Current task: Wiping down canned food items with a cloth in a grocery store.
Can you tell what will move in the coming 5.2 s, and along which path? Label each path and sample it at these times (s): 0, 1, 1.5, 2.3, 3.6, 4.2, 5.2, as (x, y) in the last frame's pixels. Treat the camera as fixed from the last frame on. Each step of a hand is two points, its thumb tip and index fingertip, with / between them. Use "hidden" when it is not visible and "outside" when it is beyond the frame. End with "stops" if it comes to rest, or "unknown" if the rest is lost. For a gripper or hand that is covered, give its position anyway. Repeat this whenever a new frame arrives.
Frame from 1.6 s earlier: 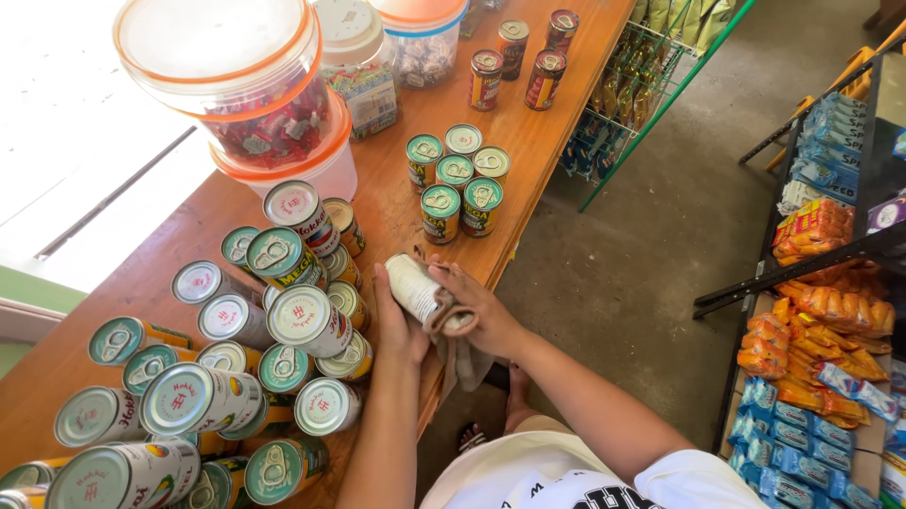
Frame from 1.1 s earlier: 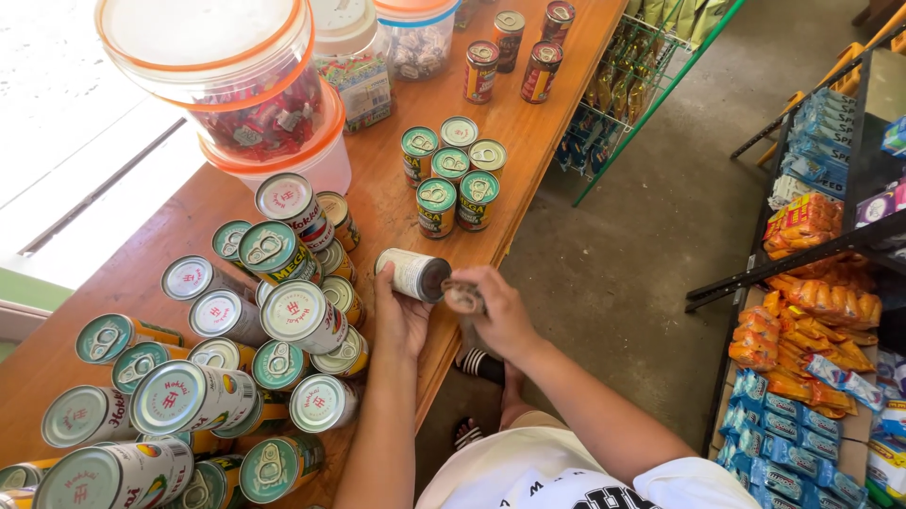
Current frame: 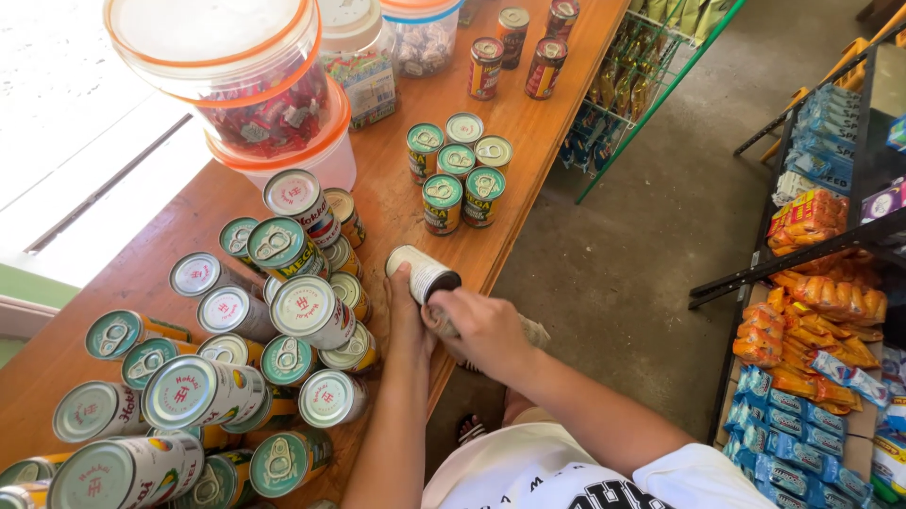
white-labeled food can: (422, 276) (416, 276) (421, 282) (462, 296) (470, 263) (474, 236) (462, 245)
white-labeled food can: (313, 312) (313, 312) (313, 312) (313, 312) (313, 312) (313, 312) (352, 341)
brownish wiping cloth: (447, 322) (464, 304) (490, 291) (494, 261) (516, 266) (525, 222) (539, 212)
left hand: (403, 260)/(402, 264) (399, 261)/(397, 267) (387, 264)/(416, 262) (454, 290)/(457, 260) (459, 284)/(434, 267) (483, 271)/(444, 247) (367, 302)/(325, 354)
right hand: (438, 322)/(438, 294) (453, 302)/(459, 280) (473, 284)/(490, 256) (490, 265)/(488, 216) (488, 296)/(494, 239) (502, 240)/(484, 208) (530, 215)/(522, 203)

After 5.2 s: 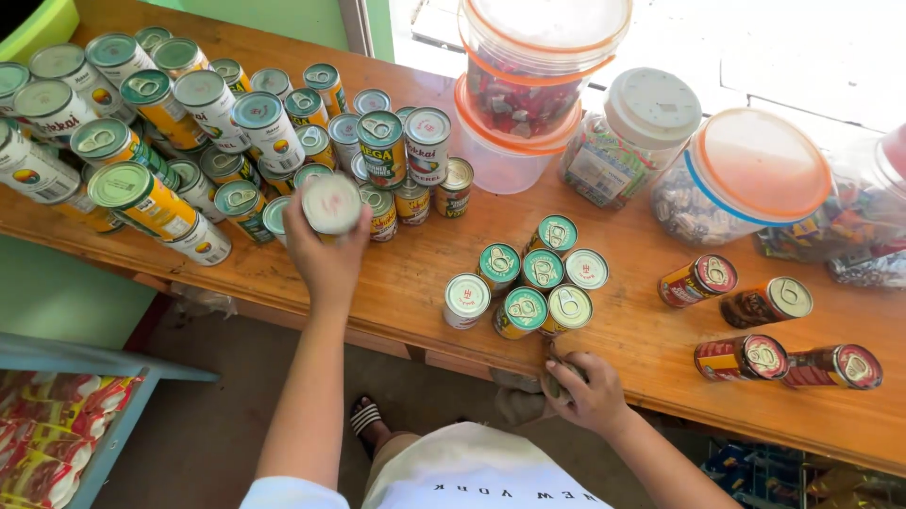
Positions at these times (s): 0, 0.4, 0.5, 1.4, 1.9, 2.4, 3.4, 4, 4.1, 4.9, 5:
white-labeled food can: (331, 208) (389, 318) (391, 314) (371, 291) (376, 296) (383, 296) (371, 291) (378, 293) stops
brownish wiping cloth: (552, 385) (496, 385) (438, 378) (338, 312) (348, 306) (384, 341) (379, 293) (391, 289) (392, 299) (396, 286) (398, 289)
left hand: (369, 213)/(309, 187) (409, 329)/(378, 287) (415, 330)/(382, 285) (376, 301)/(383, 268) (390, 301)/(388, 274) (393, 315)/(392, 272) (382, 310)/(382, 264) (391, 301)/(389, 265) (392, 301)/(390, 268) (388, 310)/(385, 267) (391, 310)/(387, 266)
right hand: (550, 378)/(551, 360) (497, 388)/(504, 372) (452, 380)/(439, 353) (340, 310)/(351, 288) (344, 302)/(360, 281) (372, 347)/(383, 317) (371, 305)/(379, 278) (387, 308)/(391, 282) (386, 317)/(393, 293) (387, 290)/(380, 270) (387, 303)/(390, 276)

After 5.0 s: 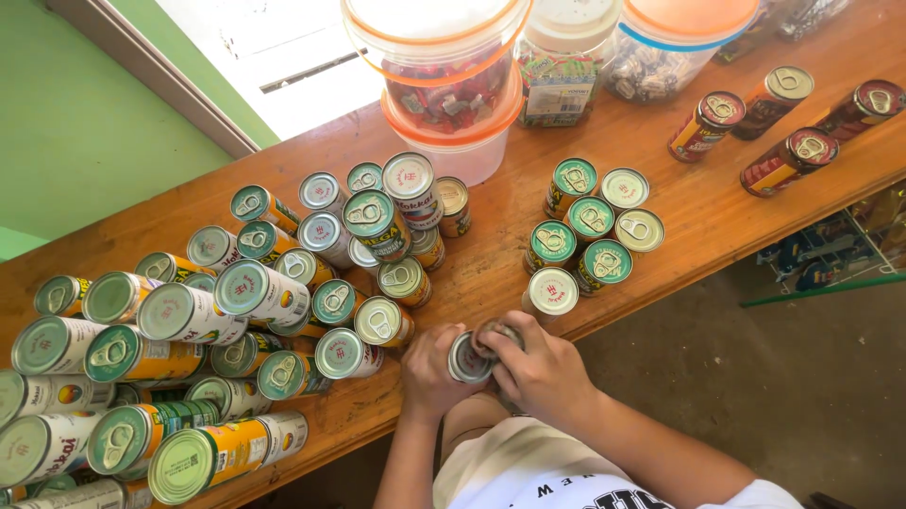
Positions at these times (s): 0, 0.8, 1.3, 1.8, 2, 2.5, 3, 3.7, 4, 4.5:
brownish wiping cloth: (498, 339) (503, 335) (503, 373) (500, 349) (485, 372) (488, 354) (495, 374) (510, 368) (489, 375) (498, 367)
left hand: (489, 359)/(458, 327) (488, 355)/(458, 321) (483, 347)/(459, 325) (488, 353)/(452, 324) (473, 349)/(448, 324) (481, 359)/(454, 327) (486, 359)/(456, 328) (485, 357)/(456, 326) (471, 350)/(455, 331) (477, 352)/(454, 329)
right hand: (498, 359)/(484, 335) (502, 350)/(478, 329) (494, 363)/(475, 341) (499, 374)/(476, 341) (486, 391)/(460, 365) (483, 376)/(460, 356) (485, 363)/(465, 344) (503, 389)/(488, 360) (485, 397)/(457, 362) (497, 391)/(470, 354)

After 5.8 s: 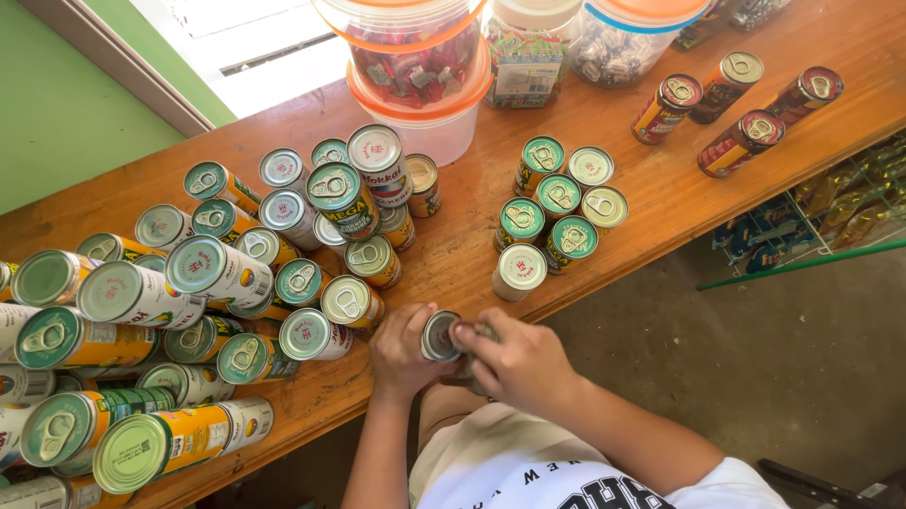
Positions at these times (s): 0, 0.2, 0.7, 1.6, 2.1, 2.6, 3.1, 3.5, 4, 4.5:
white-labeled food can: (442, 338) (436, 333) (434, 328) (437, 330) (429, 325) (431, 326) (442, 333) (432, 325) stops
brownish wiping cloth: (481, 338) (465, 332) (471, 351) (474, 348) (460, 310) (465, 338) (486, 341) (461, 367) (474, 368) (476, 377)
left hand: (454, 332)/(433, 305) (447, 330)/(429, 301) (445, 325)/(424, 297) (457, 332)/(427, 300) (455, 327)/(423, 298) (454, 327)/(422, 298) (465, 336)/(430, 301) (451, 322)/(422, 293) (446, 320)/(417, 293) (443, 324)/(415, 297)
right hand: (470, 358)/(453, 338) (454, 348)/(434, 330) (467, 341)/(446, 307) (467, 331)/(442, 310) (453, 322)/(430, 311) (456, 355)/(436, 344) (471, 351)/(456, 341) (471, 328)/(445, 308) (465, 342)/(439, 303) (466, 344)/(442, 305)

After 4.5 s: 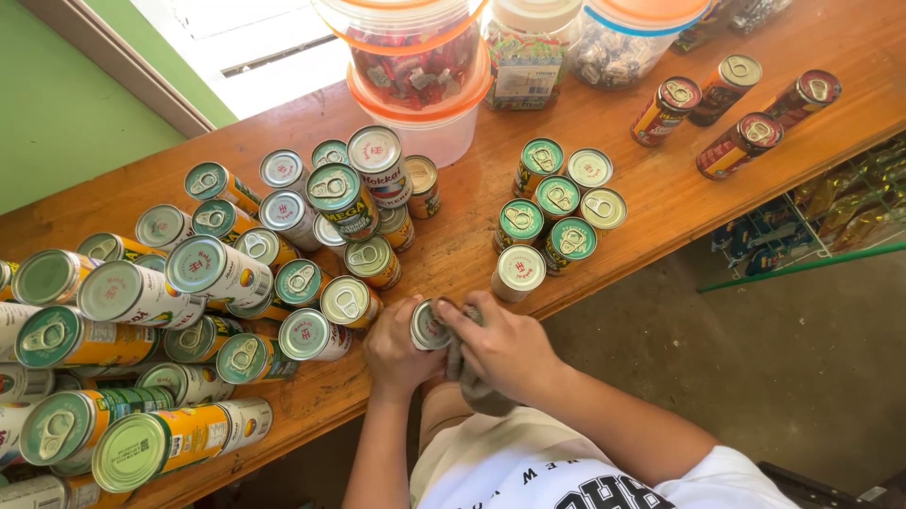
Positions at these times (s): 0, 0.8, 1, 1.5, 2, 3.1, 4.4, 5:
white-labeled food can: (430, 327) (436, 335) (430, 327) (422, 319) (423, 322) (425, 339) (447, 355) (435, 400)
brownish wiping cloth: (476, 378) (455, 358) (460, 389) (530, 321) (473, 396) (458, 381) (460, 347) (459, 399)
left hand: (443, 325)/(416, 298) (452, 331)/(424, 303) (430, 320)/(420, 298) (434, 321)/(412, 296) (431, 312)/(412, 296) (386, 354)/(423, 313) (463, 386)/(434, 289) (463, 398)/(383, 348)
right hand: (466, 345)/(443, 305) (460, 366)/(441, 350) (449, 355)/(419, 331) (454, 338)/(422, 314) (449, 347)/(426, 318) (451, 357)/(435, 341) (440, 375)/(428, 341) (445, 419)/(432, 366)

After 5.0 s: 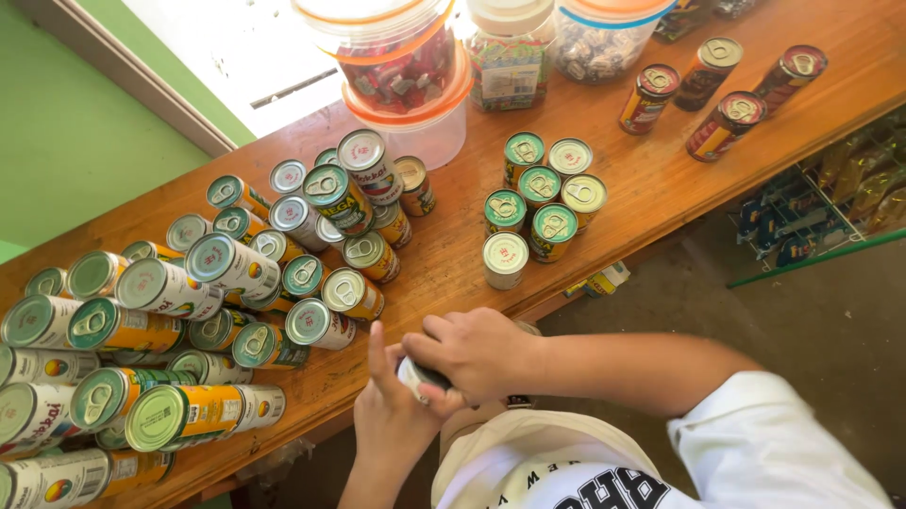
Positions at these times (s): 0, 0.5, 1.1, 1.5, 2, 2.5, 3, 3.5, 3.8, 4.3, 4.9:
white-labeled food can: (420, 379) (397, 395) (371, 413) (333, 494) (417, 328) (418, 309) (415, 293) (421, 289) (429, 299) (420, 297) (415, 296)
brownish wiping cloth: (436, 373) (473, 355) (423, 371) (349, 456) (467, 393) (466, 336) (470, 349) (462, 353) (449, 388) (463, 365) (469, 369)
left hand: (449, 380)/(370, 330) (390, 390)/(324, 358) (394, 417)/(340, 363) (344, 488)/(381, 370) (394, 298)/(431, 292) (400, 277)/(431, 265) (391, 269)/(432, 262) (405, 257)/(436, 252) (403, 270)/(439, 267) (399, 264)/(433, 259) (393, 263)/(449, 258)
right hand: (422, 390)/(413, 344) (372, 449)/(319, 440) (357, 423)/(353, 393) (323, 495)/(314, 446) (386, 355)/(410, 346) (398, 300)/(398, 256) (409, 303)/(419, 259) (398, 316)/(418, 273) (418, 289)/(442, 241) (402, 297)/(436, 247) (380, 316)/(400, 274)

